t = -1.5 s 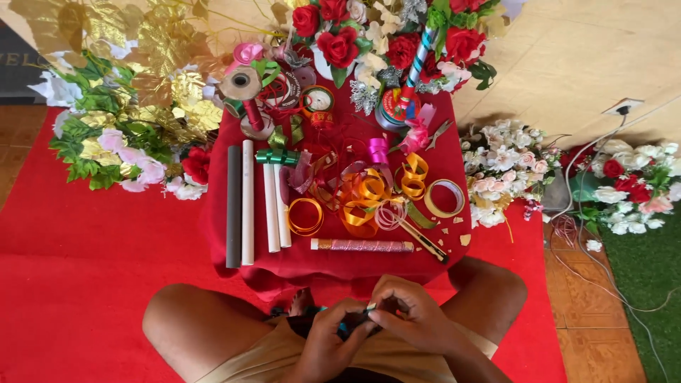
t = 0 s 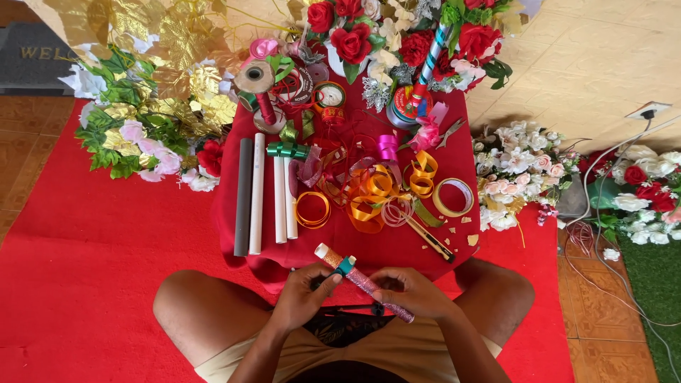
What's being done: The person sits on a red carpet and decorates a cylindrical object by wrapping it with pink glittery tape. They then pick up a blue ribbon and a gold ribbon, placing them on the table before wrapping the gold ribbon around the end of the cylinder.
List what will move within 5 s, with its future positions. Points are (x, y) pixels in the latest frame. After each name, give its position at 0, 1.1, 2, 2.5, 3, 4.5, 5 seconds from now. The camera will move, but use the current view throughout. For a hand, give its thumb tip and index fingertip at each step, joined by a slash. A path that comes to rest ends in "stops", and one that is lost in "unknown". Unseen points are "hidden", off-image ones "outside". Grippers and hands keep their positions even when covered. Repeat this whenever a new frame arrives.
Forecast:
pink glitter-wrapped tube: (364, 283) (369, 239) (373, 236) (373, 236) (372, 237) (349, 247) (350, 248)
curled teal-blue ribbon: (345, 267) (323, 277) (392, 201) (376, 131) (364, 122) stops
left hand: (339, 278)/(337, 288) (321, 284)/(320, 289) (329, 296)/(339, 304) (318, 287)/(326, 292) (322, 290)/(328, 294) (340, 297)/(342, 297) (339, 300)/(342, 299)
right hand: (373, 294)/(365, 284) (378, 251)/(379, 237) (390, 223)/(388, 218) (380, 153)/(380, 132) (376, 251)/(376, 227) (340, 255)/(353, 238) (341, 254)/(353, 231)

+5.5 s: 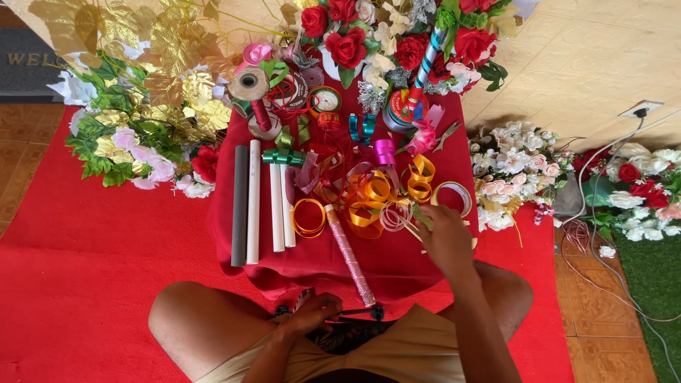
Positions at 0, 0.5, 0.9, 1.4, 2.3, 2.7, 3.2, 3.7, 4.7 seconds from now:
green-gold glitter ribbon strip: (422, 216) (424, 218) (426, 220) (429, 219) (376, 293) (374, 309) (369, 338) (368, 308) (364, 300)
left hand: (340, 306)/(341, 305) (339, 307)/(341, 306) (340, 307)/(340, 306) (339, 306)/(339, 305) (362, 320)/(358, 300) (355, 320)/(356, 315) (362, 342)/(365, 333) (354, 312)/(355, 303) (354, 301)/(352, 293)
right hand: (419, 223)/(421, 209) (441, 229)/(440, 224) (437, 228)/(442, 225) (451, 219)/(452, 214) (397, 285)/(398, 278) (397, 296)/(396, 295) (383, 323)/(374, 321) (380, 304)/(380, 286) (371, 295)/(373, 284)

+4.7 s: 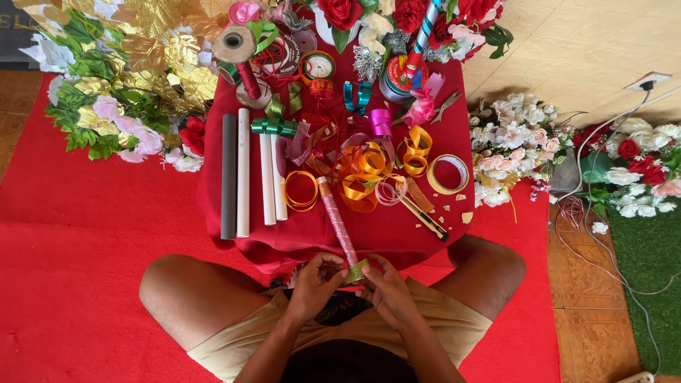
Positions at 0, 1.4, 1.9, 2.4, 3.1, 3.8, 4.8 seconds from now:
pink glitter-wrapped tube: (340, 228) (317, 237) (302, 254) (292, 265) (292, 259) (294, 263) (290, 267)
green-gold glitter ribbon strip: (356, 271) (369, 271) (367, 270) (362, 275) (359, 281) (364, 286) (362, 277)
left hand: (346, 272)/(344, 264) (361, 277)/(350, 255) (357, 284)/(344, 260) (352, 289)/(340, 264) stops
right hand: (364, 267)/(366, 256) (362, 282)/(372, 256) (360, 288)/(381, 264) (368, 288)/(370, 275) (359, 300)/(368, 281) (372, 279)/(373, 278) (363, 291)/(369, 281)

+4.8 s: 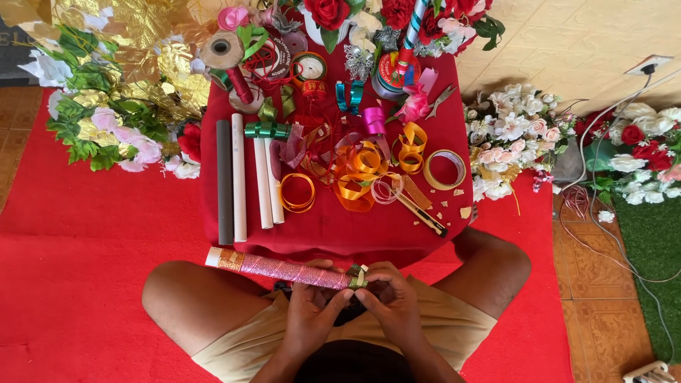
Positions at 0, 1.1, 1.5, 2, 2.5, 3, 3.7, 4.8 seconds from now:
pink glitter-wrapped tube: (285, 270) (285, 287) (282, 288) (281, 281) (289, 265) (290, 266) (286, 270) (282, 280)
right hand: (360, 291)/(365, 281) (358, 284)/(365, 263) (360, 282)/(363, 265) (356, 279)/(358, 268) (362, 275)/(362, 276) (361, 272)/(361, 279) (366, 271)/(368, 274) (358, 286)/(360, 266)

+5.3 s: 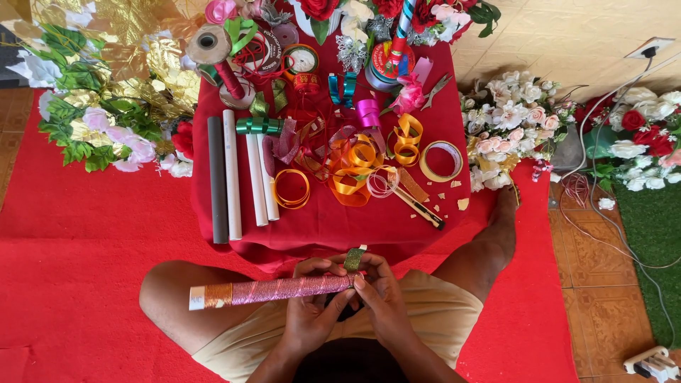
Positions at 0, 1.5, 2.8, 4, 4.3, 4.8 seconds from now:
pink glitter-wrapped tube: (276, 289) (278, 278) (289, 269) (284, 266) (283, 264) (279, 260)
green-gold glitter ribbon strip: (354, 262) (350, 260) (358, 271) (351, 277) (348, 274) (344, 276)
left hand: (349, 293)/(328, 267) (346, 288)/(326, 268) (351, 292)/(333, 272) (326, 271)/(330, 263) (323, 268)/(327, 262) (321, 264)/(324, 259)
right hand: (358, 279)/(356, 260) (354, 278)/(351, 265) (357, 265)/(359, 265) (357, 271)/(353, 268) (354, 277)/(349, 269) (337, 289)/(343, 271)

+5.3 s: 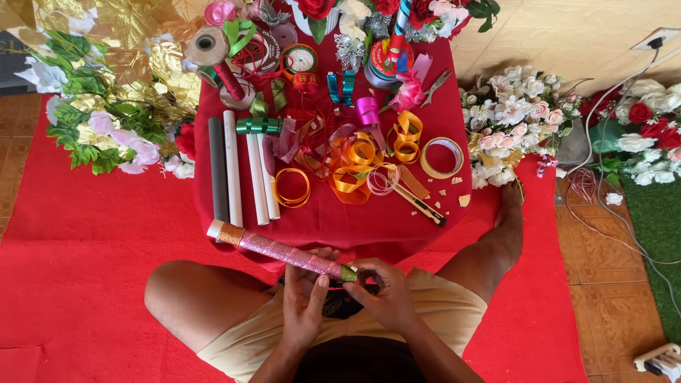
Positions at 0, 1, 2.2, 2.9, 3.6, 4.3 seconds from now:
pink glitter-wrapped tube: (283, 252) (282, 251) (286, 248) (282, 243) (397, 229) (405, 225)
green-gold glitter ribbon strip: (348, 274) (343, 276) (344, 281) (338, 281) (361, 280) (357, 268)
left hand: (323, 277)/(318, 252) (324, 271)/(316, 260) (328, 271)/(317, 259) (320, 270)/(320, 255) (352, 267)/(364, 255) (357, 277)/(351, 267)
right hand: (346, 285)/(349, 269) (343, 286)/(346, 269) (344, 291)/(348, 274) (374, 285)/(365, 259) (399, 234)/(392, 216) (406, 229)/(411, 206)

